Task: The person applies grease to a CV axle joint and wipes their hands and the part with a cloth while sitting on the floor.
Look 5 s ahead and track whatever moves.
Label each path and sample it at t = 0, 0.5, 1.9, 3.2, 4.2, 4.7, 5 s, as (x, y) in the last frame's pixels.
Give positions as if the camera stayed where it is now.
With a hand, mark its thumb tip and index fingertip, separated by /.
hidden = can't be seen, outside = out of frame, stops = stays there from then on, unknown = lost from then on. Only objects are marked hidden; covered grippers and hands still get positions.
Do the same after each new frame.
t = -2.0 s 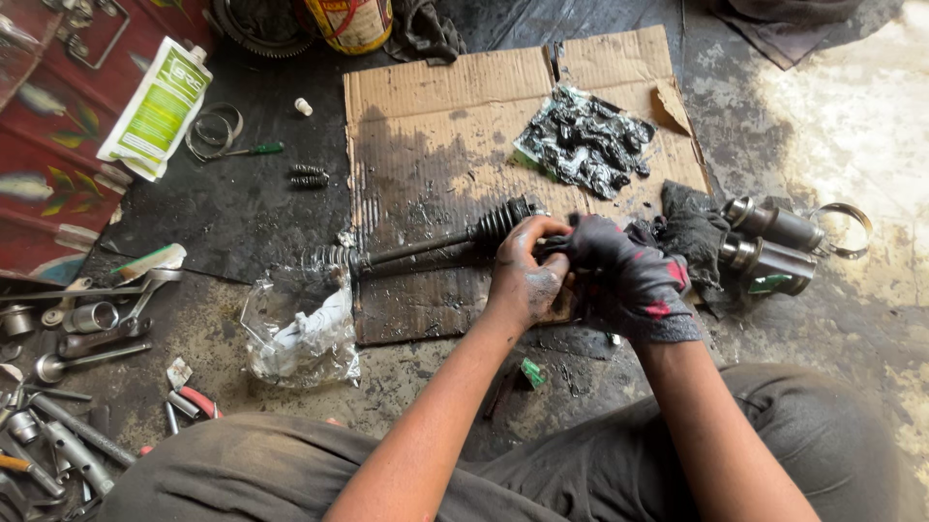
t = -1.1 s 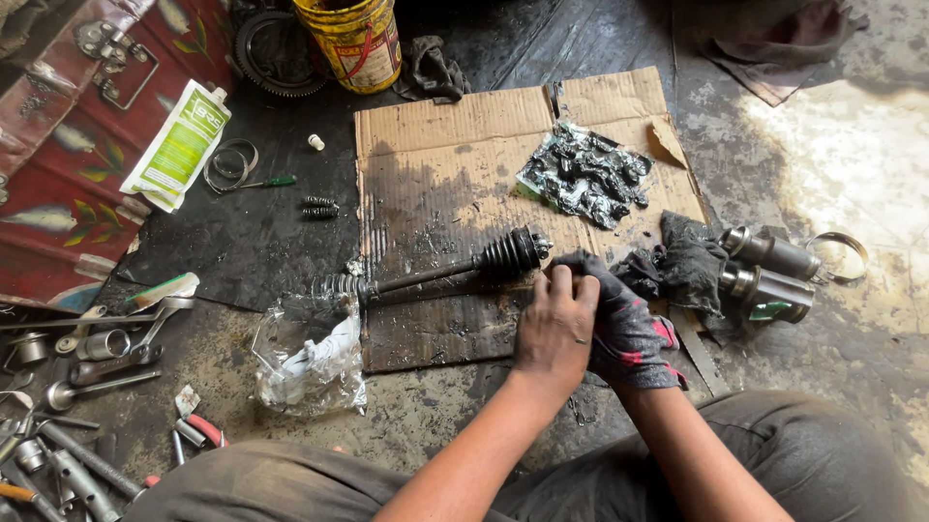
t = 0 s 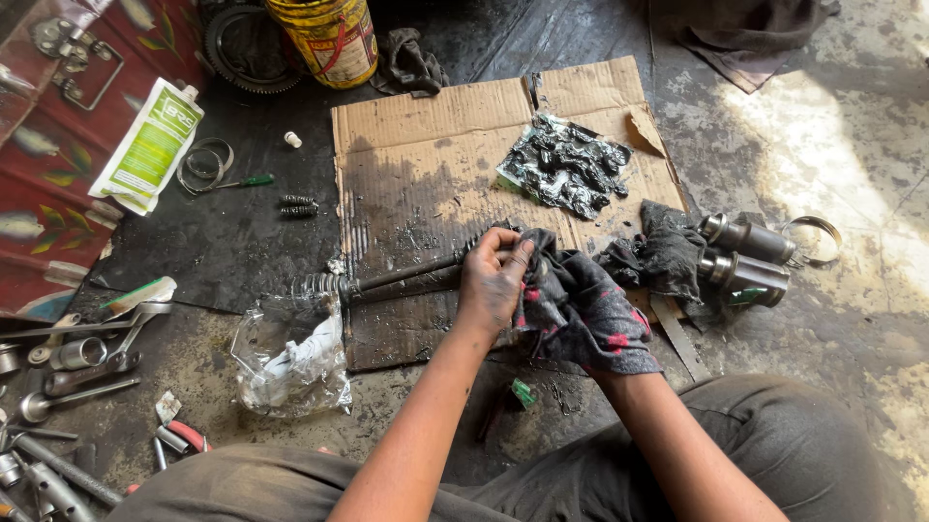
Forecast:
CV axle shaft with ribbed boots: (409, 271) (409, 271) (409, 271) (409, 271) (426, 276) (518, 266) (523, 254)
dark gray cloth with pink spots: (584, 307) (610, 310) (607, 305) (623, 351) (649, 334) stops
small steel roller ring: hidden (580, 288) (541, 247) (513, 276) (605, 262) (637, 235) (638, 234)
left hand: (533, 238)/(530, 240) (567, 243)/(564, 245) (537, 247)/(541, 241) (520, 277)/(516, 274) (508, 288)/(491, 236) (581, 274)/(558, 212) (592, 262)/(560, 199)
right hand: (552, 277)/(548, 262) (544, 286)/(549, 257) (559, 280)/(562, 255) (604, 317)/(584, 304) (606, 275)/(596, 243) (648, 251)/(640, 211) (646, 246)/(639, 210)

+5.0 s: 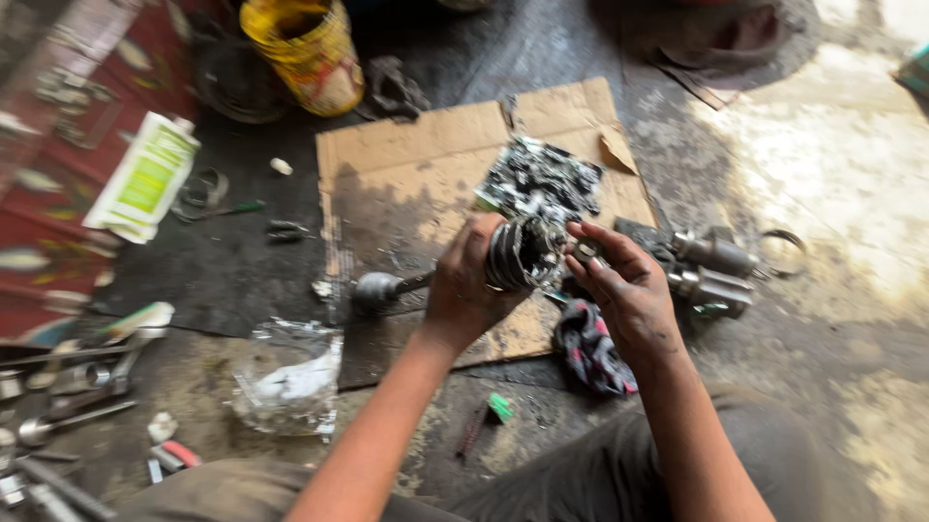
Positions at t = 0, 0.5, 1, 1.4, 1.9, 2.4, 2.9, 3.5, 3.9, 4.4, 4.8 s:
CV axle shaft with ribbed boots: (457, 271) (445, 269) (449, 271) (443, 269) (427, 252) (367, 237) (382, 254) (426, 286) stops
small steel roller ring: (585, 249) (558, 276) hidden hidden hidden hidden hidden (591, 264) (582, 282) (553, 286) (543, 278)
left hand: (540, 277)/(503, 219) (536, 281)/(512, 222) (528, 272)/(510, 224) (521, 267)/(508, 229) (519, 241)/(478, 201) (451, 197)/(389, 158) (471, 227)/(426, 181) (520, 284)/(507, 237) (519, 290)/(505, 233) (522, 282)/(506, 232) (525, 282)/(502, 234)
right hand: (592, 261)/(586, 226) (584, 312)/(569, 276) (559, 323)/(551, 283) (554, 321)/(542, 291) (576, 295)/(585, 243) (539, 353)/(530, 309) (543, 335)/(541, 327) (598, 271)/(599, 243) (587, 279)/(584, 259) (559, 291)/(569, 278) (555, 290)/(557, 275)

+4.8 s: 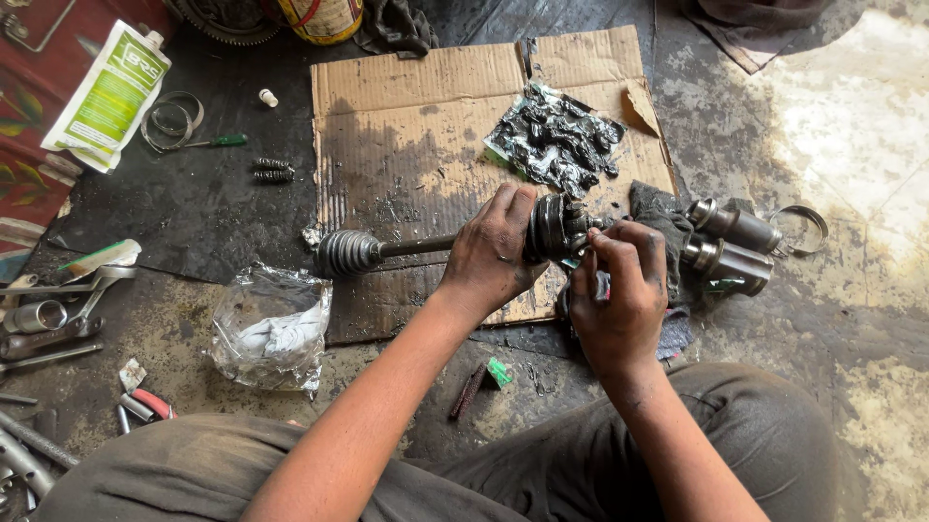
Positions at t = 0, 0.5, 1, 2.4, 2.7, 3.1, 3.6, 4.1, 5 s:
CV axle shaft with ribbed boots: (453, 242) (455, 243) (455, 243) (457, 250) (459, 252) (460, 247) (462, 245) (459, 241) (445, 223)
dark gray cloth with pink spots: (617, 322) (617, 322) (617, 322) (617, 322) (617, 322) (617, 322) (635, 304) (672, 301) (611, 301)
small steel roller ring: (581, 241) (577, 241) (579, 240) (589, 237) (588, 237) (582, 230) (581, 225) (581, 216) (558, 176)
left hand: (554, 245)/(534, 191) (549, 246)/(536, 189) (558, 248)/(540, 190) (558, 260)/(548, 192) (555, 253)/(550, 192) (551, 251)/(542, 192) (554, 254)/(537, 185) (554, 253)/(533, 176) (536, 216)/(507, 147)
right hand: (591, 255)/(598, 238) (577, 253)/(594, 238) (580, 249)/(594, 238) (583, 249)/(597, 210) (604, 244)/(605, 206) (624, 239)/(628, 219) (661, 276)/(653, 270) (706, 249)/(723, 250) (630, 308)/(638, 285)

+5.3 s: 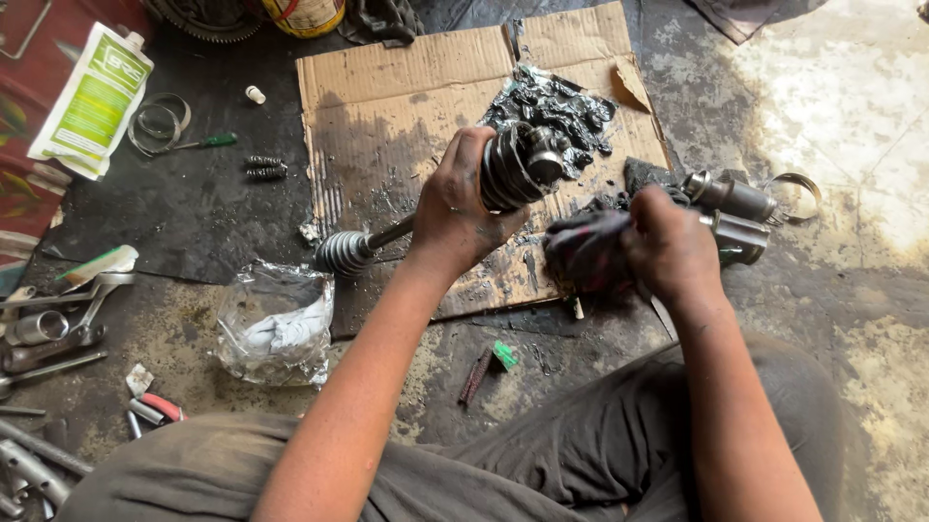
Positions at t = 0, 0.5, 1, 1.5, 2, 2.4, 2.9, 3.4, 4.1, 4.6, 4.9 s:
CV axle shaft with ribbed boots: (436, 212) (436, 208) (434, 209) (438, 212) (435, 212) (428, 211) (433, 214) (437, 224) (448, 225) stops
dark gray cloth with pink spots: (592, 255) (589, 241) (533, 277) (533, 283) (542, 257) (541, 273) stops
small steel roller ring: (546, 165) (547, 163) (542, 162) (547, 163) (542, 164) (532, 158) (544, 167) (554, 200) (558, 201) stops
small steel roller ring: hidden hidden hidden hidden hidden hidden hidden (613, 202) (584, 194) (581, 197) (591, 187)
left hand: (525, 197)/(496, 136) (526, 201)/(497, 135) (527, 195)/(494, 134) (528, 200)/(499, 134) (529, 196)/(496, 136) (517, 192)/(486, 132) (526, 199)/(496, 142) (532, 239)/(524, 178) (537, 232)/(524, 169) (540, 235)/(527, 173) (537, 241)/(528, 177)
right hand: (630, 235)/(639, 219) (582, 258)/(598, 252) (558, 299)/(551, 287) (574, 229)/(579, 218) (539, 280)/(534, 260) (674, 295)/(649, 270) (631, 272)/(648, 257) (611, 225)/(614, 201) (579, 214)/(589, 184) (575, 220)/(579, 186) (586, 209)/(595, 177)

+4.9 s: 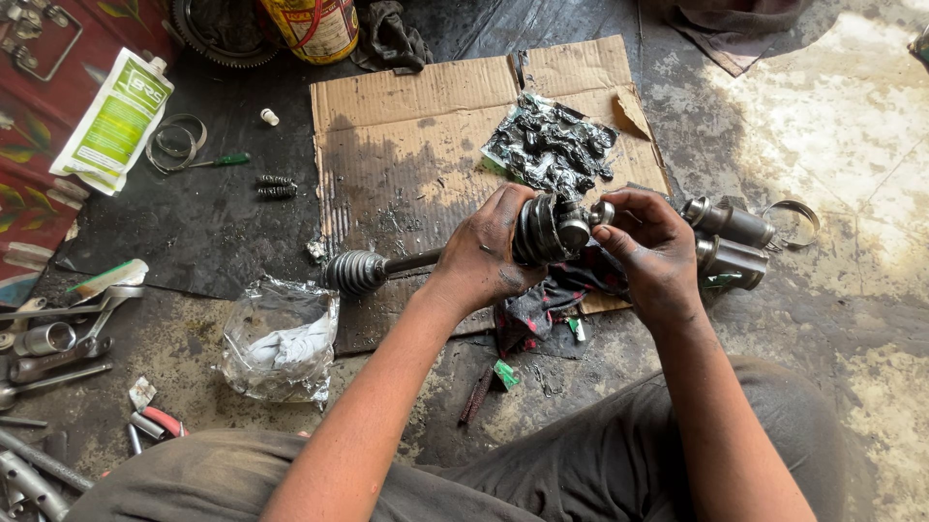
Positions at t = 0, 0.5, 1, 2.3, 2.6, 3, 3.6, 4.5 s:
CV axle shaft with ribbed boots: (456, 254) (474, 245) (502, 244) (498, 244) (498, 239) (503, 240) stops
small steel roller ring: (573, 232) (586, 227) (602, 223) (610, 211) (613, 194) (622, 201) (626, 211) (633, 218)
small steel roller ring: (602, 213) (623, 210) (646, 206) (644, 201) (646, 187) (654, 194) (658, 207) (665, 209)
left hand: (547, 265)/(539, 202) (578, 252)/(565, 168) (594, 262)/(568, 165) (597, 250)/(571, 148) (598, 261)/(556, 146) (601, 257)/(562, 162) (599, 264)/(567, 172) (601, 268)/(571, 188)
right hand: (597, 234)/(607, 203) (617, 230)/(622, 191) (630, 235)/(654, 182) (628, 213)/(658, 182) (636, 200)/(664, 176) (657, 217)/(670, 183) (649, 226)/(665, 173) (660, 232)/(680, 169)

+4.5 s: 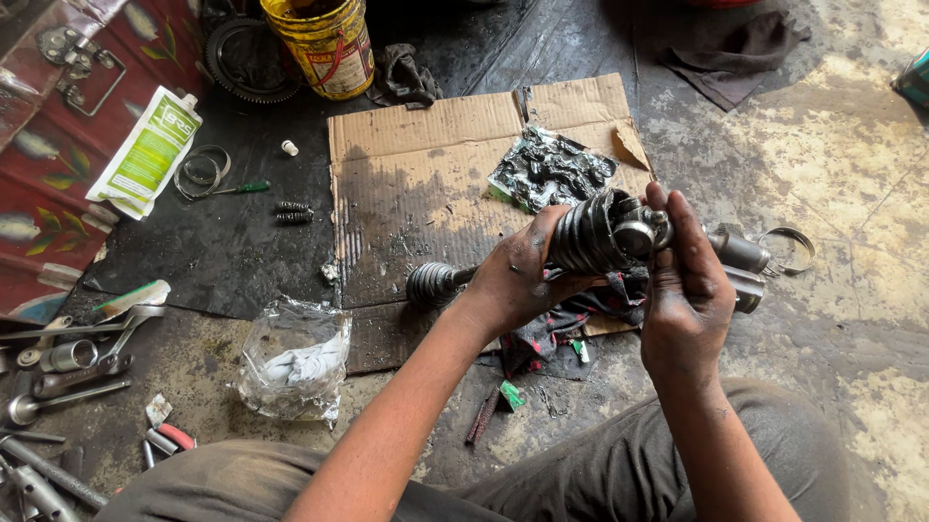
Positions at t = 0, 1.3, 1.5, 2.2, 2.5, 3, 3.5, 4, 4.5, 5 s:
small steel roller ring: (633, 238) (638, 244) (639, 246) (625, 246) (627, 245) (628, 240) (629, 243) (594, 233) (592, 213) (586, 215)
small steel roller ring: (662, 229) (666, 235) (671, 239) (684, 245) (680, 245) (662, 238) (661, 243) (632, 237) (629, 213) (626, 222)
left hand: (604, 285)/(574, 211) (604, 288)/(577, 219) (601, 286)/(578, 218) (594, 290)/(575, 218) (597, 290)/(578, 220) (595, 289)/(575, 215) (592, 290)/(577, 214) (609, 283)/(576, 190) (599, 262)/(572, 184) (593, 276)/(580, 195)
right hand: (658, 250)/(674, 193) (655, 260)/(666, 209) (660, 293)/(677, 215) (678, 250)/(680, 215) (679, 248)/(680, 227) (666, 243)/(670, 218) (655, 259)/(671, 225) (626, 257)/(650, 227) (622, 233)/(644, 212) (634, 230)/(640, 211)

